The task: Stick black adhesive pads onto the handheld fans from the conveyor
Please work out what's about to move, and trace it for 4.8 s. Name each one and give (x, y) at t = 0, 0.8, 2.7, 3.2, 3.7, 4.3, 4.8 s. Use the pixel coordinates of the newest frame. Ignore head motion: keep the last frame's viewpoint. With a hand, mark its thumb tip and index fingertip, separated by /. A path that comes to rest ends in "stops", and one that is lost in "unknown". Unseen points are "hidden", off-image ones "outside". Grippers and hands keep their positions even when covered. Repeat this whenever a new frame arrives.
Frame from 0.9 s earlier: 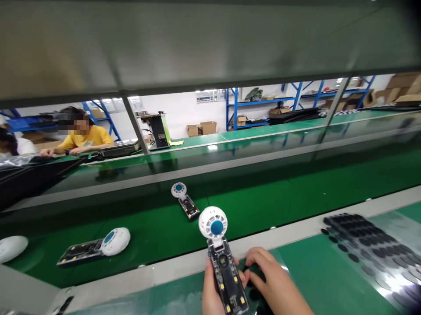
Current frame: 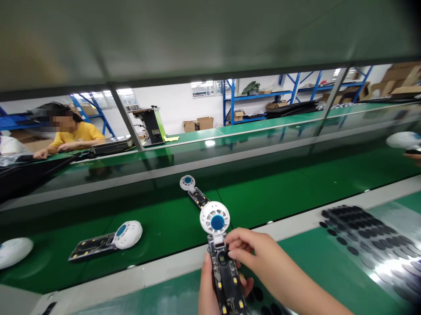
handheld fan with white head and black handle: (221, 255) (223, 251) hidden (306, 173) stops
handheld fan with white head and black handle: (193, 191) (193, 191) (193, 191) (249, 183) (211, 256) (211, 257) (193, 261)
right hand: (232, 252)/(223, 249) (231, 255)/(232, 266) unknown

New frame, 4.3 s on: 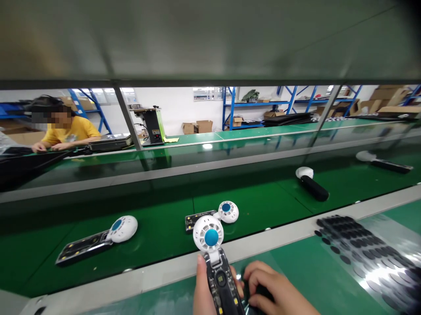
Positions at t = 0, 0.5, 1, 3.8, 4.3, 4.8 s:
handheld fan with white head and black handle: (216, 262) (199, 266) (219, 269) (263, 188) stops
handheld fan with white head and black handle: (212, 215) (212, 215) (212, 215) (266, 217) (246, 240) (224, 264)
left hand: (204, 251)/(236, 276) (191, 255)/(218, 269) (210, 250)/(234, 275) unknown
right hand: (258, 298)/(258, 300) (255, 283)/(259, 297) (252, 270)/(257, 281) (266, 256)/(244, 251) (260, 308)/(247, 299) (260, 306)/(267, 314)

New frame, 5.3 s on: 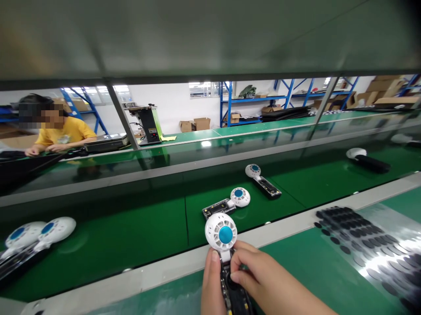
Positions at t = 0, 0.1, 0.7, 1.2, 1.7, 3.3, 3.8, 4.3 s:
handheld fan with white head and black handle: (226, 260) (226, 260) (226, 262) (228, 259) (243, 243) (241, 188) stops
handheld fan with white head and black handle: (227, 202) (227, 202) (227, 202) (227, 202) (227, 202) (225, 261) (230, 265) (223, 262)
left hand: (215, 249)/(219, 243) (215, 249)/(220, 244) (214, 250)/(219, 245) (215, 251)/(217, 244) (195, 248)/(192, 234) (214, 247)/(222, 247) (214, 249)/(225, 248) (206, 249)/(235, 265)
right hand: (238, 275)/(239, 280) (238, 275)/(238, 281) (240, 280)/(237, 284) (234, 284)/(223, 250) (238, 245)/(238, 228) outside/(249, 312) (261, 284)/(269, 292) outside

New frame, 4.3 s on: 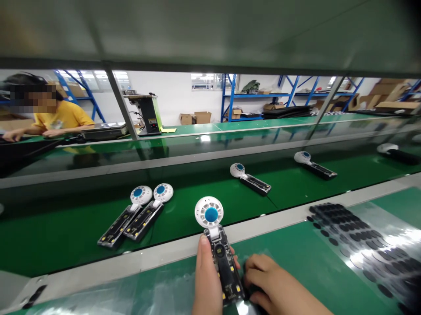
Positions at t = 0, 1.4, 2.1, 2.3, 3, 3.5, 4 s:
handheld fan with white head and black handle: (218, 248) (221, 251) (224, 244) (223, 244) (222, 245) (226, 242) (265, 180)
left hand: (202, 235)/(229, 250) (209, 236)/(221, 240) (213, 235)/(219, 231) (211, 235)/(218, 231) (213, 236)/(218, 231) (217, 237)/(213, 227) (208, 231)/(213, 228)
right hand: (260, 296)/(248, 298) (250, 282)/(254, 289) (234, 249)/(235, 258) (233, 251)/(234, 258) (235, 254)/(233, 264) (230, 249)/(226, 229) (254, 180)/(257, 167)

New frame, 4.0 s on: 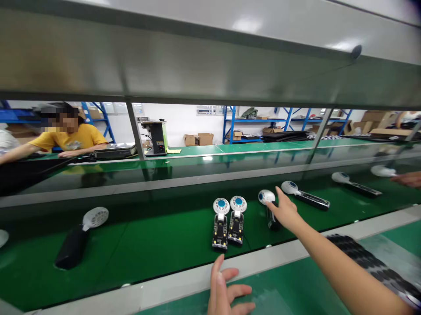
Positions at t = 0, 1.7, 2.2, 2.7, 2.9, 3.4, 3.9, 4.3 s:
handheld fan with white head and black handle: (270, 208) (291, 211) stops
handheld fan with white head and black handle: (237, 220) (239, 287) (239, 288) (237, 289) (236, 287) (236, 285) (236, 283) (238, 278)
left hand: (214, 262)/(218, 259) (223, 269)/(220, 261) (225, 269)/(226, 262) (222, 269)/(224, 261) (223, 270)/(225, 261) (223, 269)/(227, 259) (222, 269)/(227, 261) (220, 270)/(220, 263)

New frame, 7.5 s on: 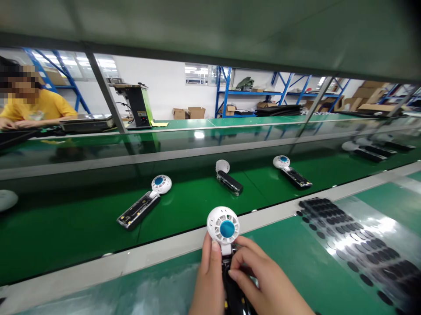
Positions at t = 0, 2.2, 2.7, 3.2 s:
handheld fan with white head and black handle: (228, 256) (303, 163) stops
handheld fan with white head and black handle: (228, 177) (227, 253) (230, 254) (233, 255)
left hand: (214, 238)/(214, 230) (232, 245)/(218, 229) unknown

